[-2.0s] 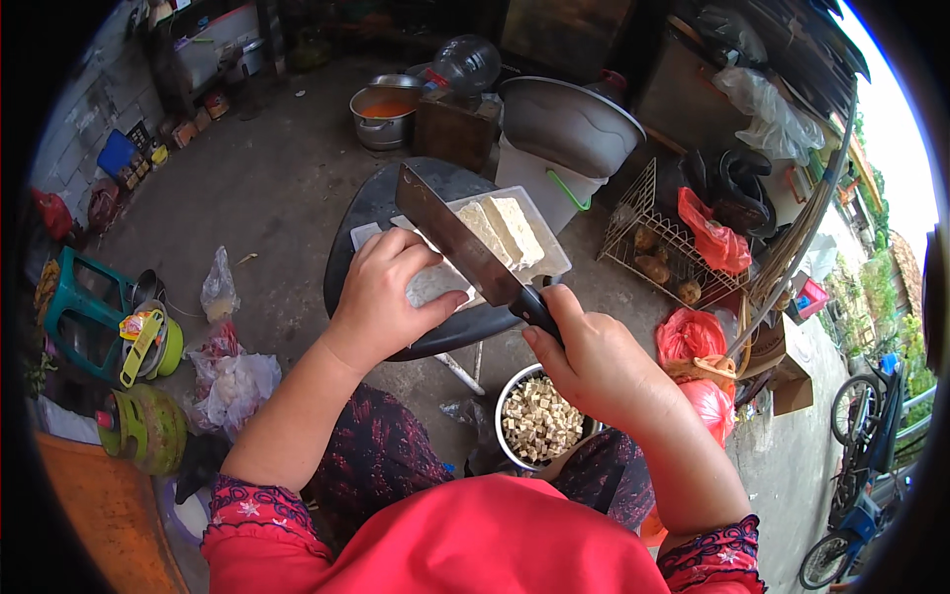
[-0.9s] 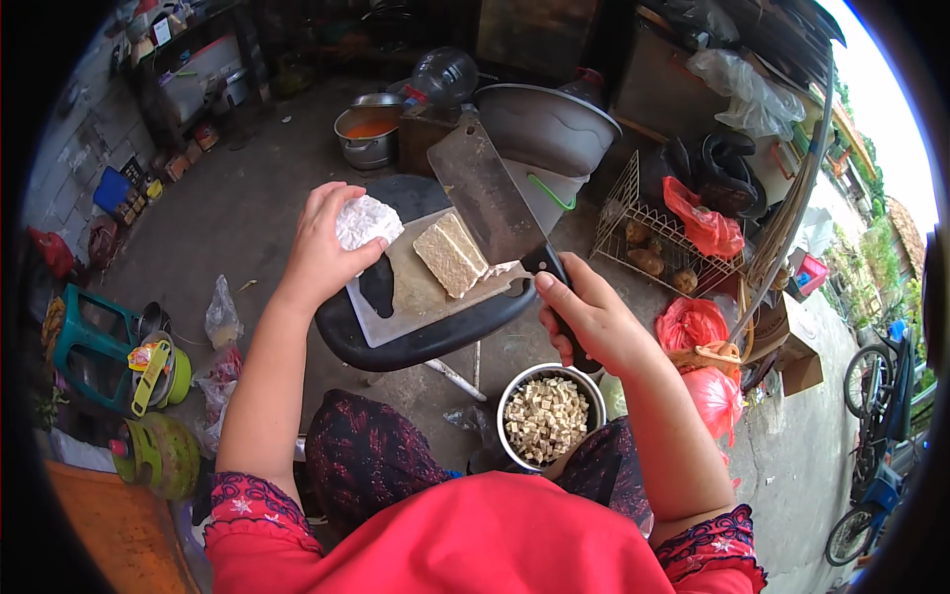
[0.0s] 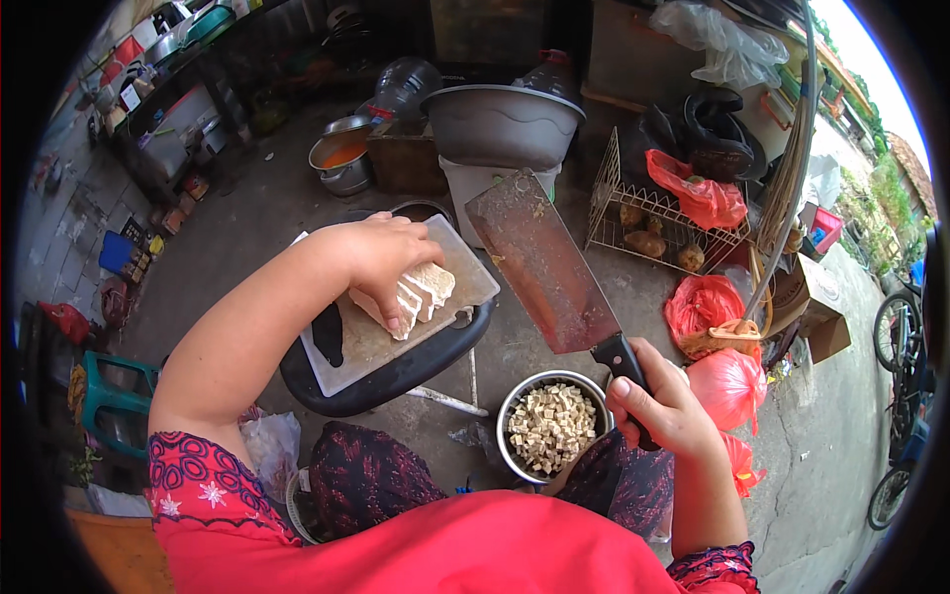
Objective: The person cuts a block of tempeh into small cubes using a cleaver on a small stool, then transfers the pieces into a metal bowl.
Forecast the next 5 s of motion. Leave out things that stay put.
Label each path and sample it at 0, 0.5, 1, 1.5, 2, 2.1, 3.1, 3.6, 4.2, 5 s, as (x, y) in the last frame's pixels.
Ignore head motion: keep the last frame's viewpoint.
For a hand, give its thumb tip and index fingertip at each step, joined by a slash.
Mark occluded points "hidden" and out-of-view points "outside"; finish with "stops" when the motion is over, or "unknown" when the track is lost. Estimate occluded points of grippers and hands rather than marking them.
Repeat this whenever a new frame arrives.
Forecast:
cleaver with black handle: (554, 276) (513, 276) (439, 291) (445, 281) (452, 270) (434, 280) (401, 290) (404, 295) (408, 290) (541, 378)
bunch of cut tempeh pieces: (411, 294) (384, 298) (388, 297) (395, 289) (405, 286) (400, 291) (412, 297) (409, 296) stops
left hand: (385, 322)/(433, 262) (405, 306)/(375, 271) (409, 312)/(379, 264) (402, 299)/(383, 257) (398, 271)/(370, 251) (399, 274)/(373, 252) (407, 277)/(390, 261) (406, 276)/(389, 264) (398, 271)/(386, 258) (364, 290)/(392, 223)
right hand: (615, 377)/(606, 353) (564, 372)/(571, 346) (496, 344)/(516, 323) (505, 350)/(525, 324) (498, 331)/(518, 311) (481, 340)/(503, 318) (470, 361)/(500, 336) (471, 363)/(497, 335) (463, 354)/(487, 332) (619, 473)/(644, 447)

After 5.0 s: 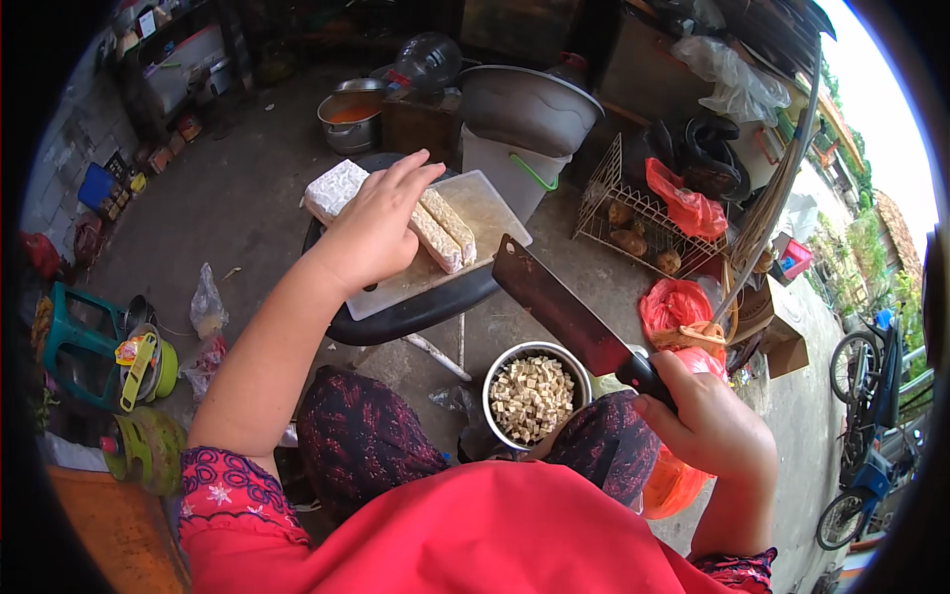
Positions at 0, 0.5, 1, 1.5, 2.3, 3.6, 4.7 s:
cleaver with black handle: (572, 316) (586, 293) (485, 243) (484, 231) (491, 240) (479, 237) (461, 256)
bunch of cut tempeh pieces: (442, 230) (445, 238) (428, 224) (424, 233) (423, 230) (421, 234) (440, 226)
left hand: (399, 225)/(440, 166) (429, 256)/(438, 229) (435, 260)/(405, 219) (438, 241)/(430, 216) (437, 239)/(422, 209) (423, 251)/(414, 224) (415, 255)/(411, 232)
right hand: (640, 402)/(658, 382) (643, 382)/(658, 365) (531, 305)/(552, 297) (550, 311)/(570, 293) (549, 308)/(566, 296) (549, 316)/(570, 297) (534, 336)/(556, 319)

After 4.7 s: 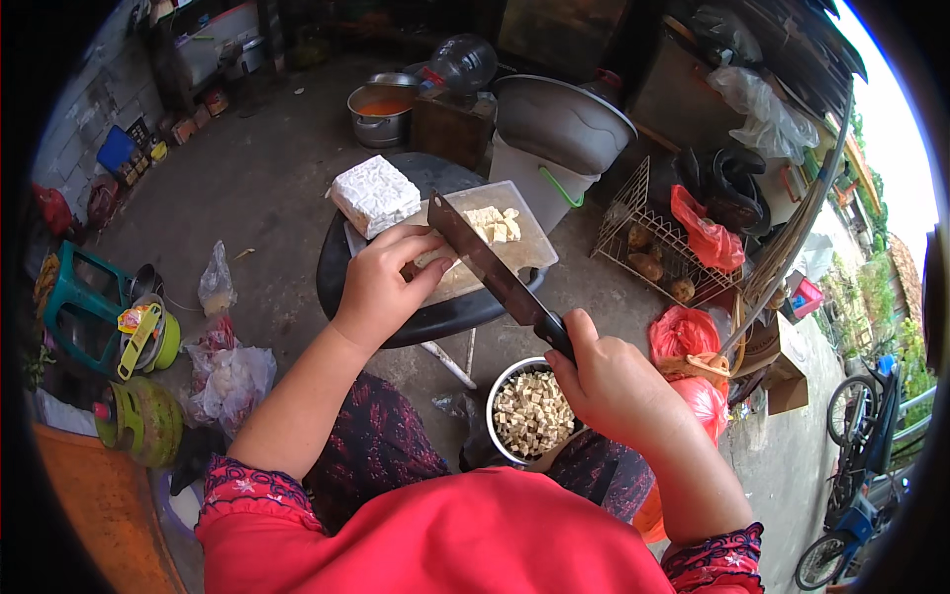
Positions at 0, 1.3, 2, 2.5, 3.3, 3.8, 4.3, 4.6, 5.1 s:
cleaver with black handle: (491, 267) (490, 269) (482, 280) (475, 279) (482, 287) (566, 245) (550, 255) (542, 257) (513, 274)
left hand: (443, 260)/(442, 237) (427, 267)/(419, 247) (426, 266)/(417, 251) (421, 269)/(415, 256) (421, 262)/(414, 248) (442, 261)/(439, 215) (471, 278)/(467, 196) (472, 270)/(471, 201) (472, 260)/(471, 205)
right hand: (555, 356)/(578, 341) (565, 359)/(591, 344) (547, 355)/(568, 338) (550, 367)/(576, 347) (540, 353)/(556, 354) (595, 304)/(594, 315) (577, 307)/(573, 310) (576, 305)/(565, 307) (550, 320)/(545, 326)

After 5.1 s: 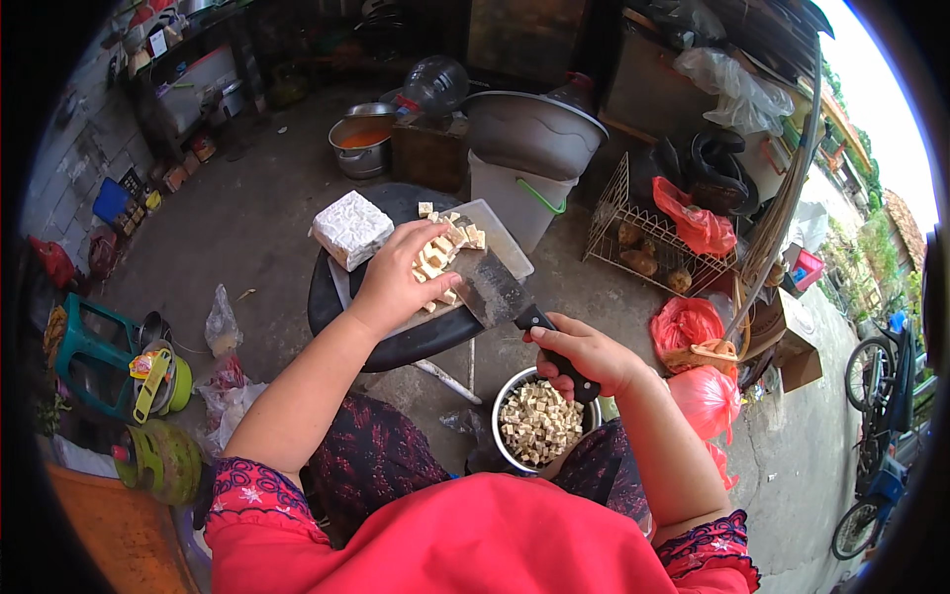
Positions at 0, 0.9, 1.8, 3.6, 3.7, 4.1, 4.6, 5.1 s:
cleaver with black handle: (493, 288) (507, 270) (596, 438) (523, 260) (517, 259) (494, 255) (469, 276) (470, 279)
bunch of cut tempeh pieces: (442, 248) (456, 214) (429, 277) (429, 277) (429, 277) (424, 269) (427, 266) (455, 252)
left hand: (453, 279)/(446, 226) (462, 233)/(459, 196) (565, 417)/(552, 396) (416, 290)/(412, 237) (410, 299)/(406, 241) (406, 297)/(398, 245) (442, 293)/(419, 231) (424, 258)/(407, 226)
right hand: (532, 328)/(532, 335) (552, 319)/(542, 323) (616, 471)/(629, 467) (566, 306)/(559, 310) (560, 302)/(553, 307) (542, 295)/(537, 302) (508, 319)/(505, 326) (518, 320)/(502, 332)

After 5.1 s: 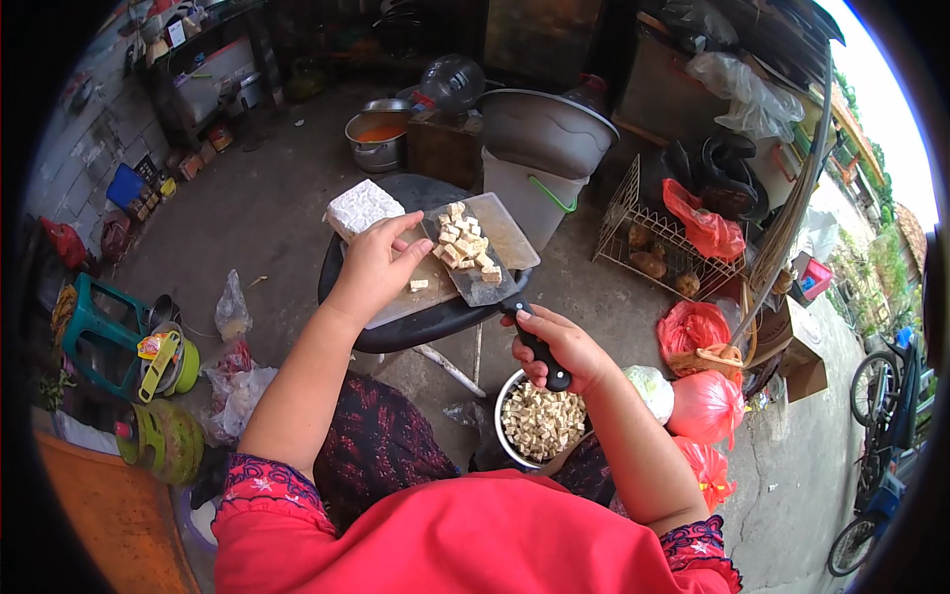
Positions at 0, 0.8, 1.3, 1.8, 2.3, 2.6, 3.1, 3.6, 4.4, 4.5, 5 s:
cleaver with black handle: (478, 267) (600, 409) (603, 406) (610, 400) (610, 399) (610, 398) stops
bunch of cut tempeh pieces: (465, 242) (557, 404) hidden hidden hidden hidden hidden hidden hidden hidden hidden
small tempeh cube: hidden hidden hidden hidden hidden hidden (561, 399) (559, 409) (560, 422) stops
left hand: (434, 245)/(419, 214) (524, 402)/(526, 398) (518, 408)/(519, 408) (521, 415)/(518, 413) (518, 418)/(516, 415) (518, 421)/(516, 416) (560, 392)/(563, 384) (556, 406)/(565, 397) (562, 420)/(567, 414) (563, 420)/(570, 413) (558, 424)/(564, 419)
right hand: (523, 308)/(507, 320) (616, 442)/(626, 443) (623, 454)/(627, 445) (627, 448)/(625, 443) stops

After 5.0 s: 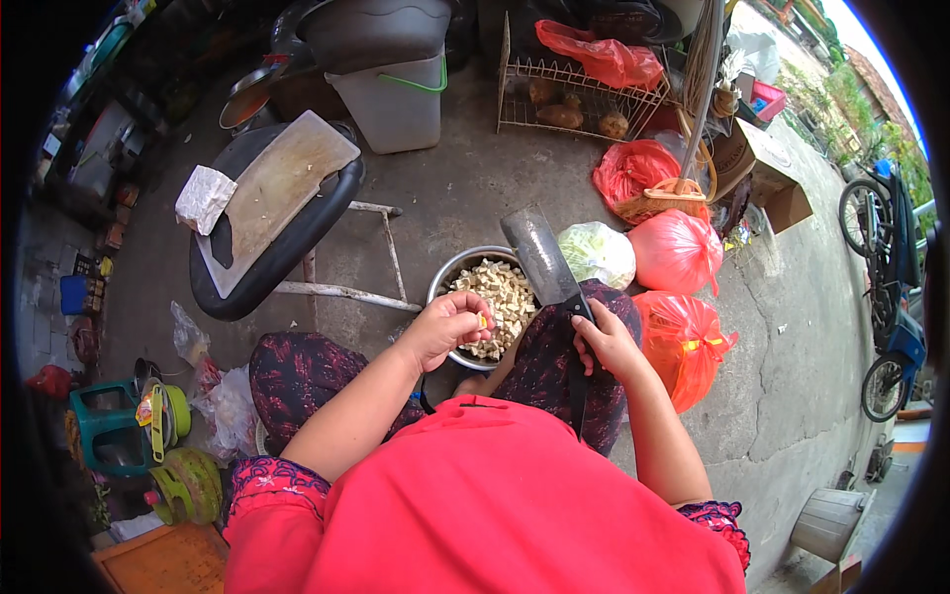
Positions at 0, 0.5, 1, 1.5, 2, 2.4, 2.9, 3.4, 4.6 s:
cleaver with black handle: (545, 266) (544, 265) (544, 266) (544, 266) (545, 266) (544, 265) (544, 264) (546, 264) (521, 190)
white tempeh block: (205, 199) (205, 199) (205, 199) (205, 199) (205, 199) (205, 199) (205, 199) (205, 199) (227, 188)
left hand: (480, 320)/(484, 312) (480, 318)/(485, 313) (479, 319)/(489, 312) (482, 314)/(489, 308) (473, 314)/(481, 310) (474, 314)/(478, 312) (483, 312)/(484, 310) (498, 305)/(496, 300) (230, 212)/(199, 167)
right hand: (573, 315)/(573, 317) (573, 315)/(572, 316) (572, 317)/(571, 313) (573, 317)/(571, 315) (572, 318)/(571, 314) (573, 318)/(572, 315) (572, 317)/(572, 313) (574, 317)/(574, 313) (564, 275)/(559, 261)

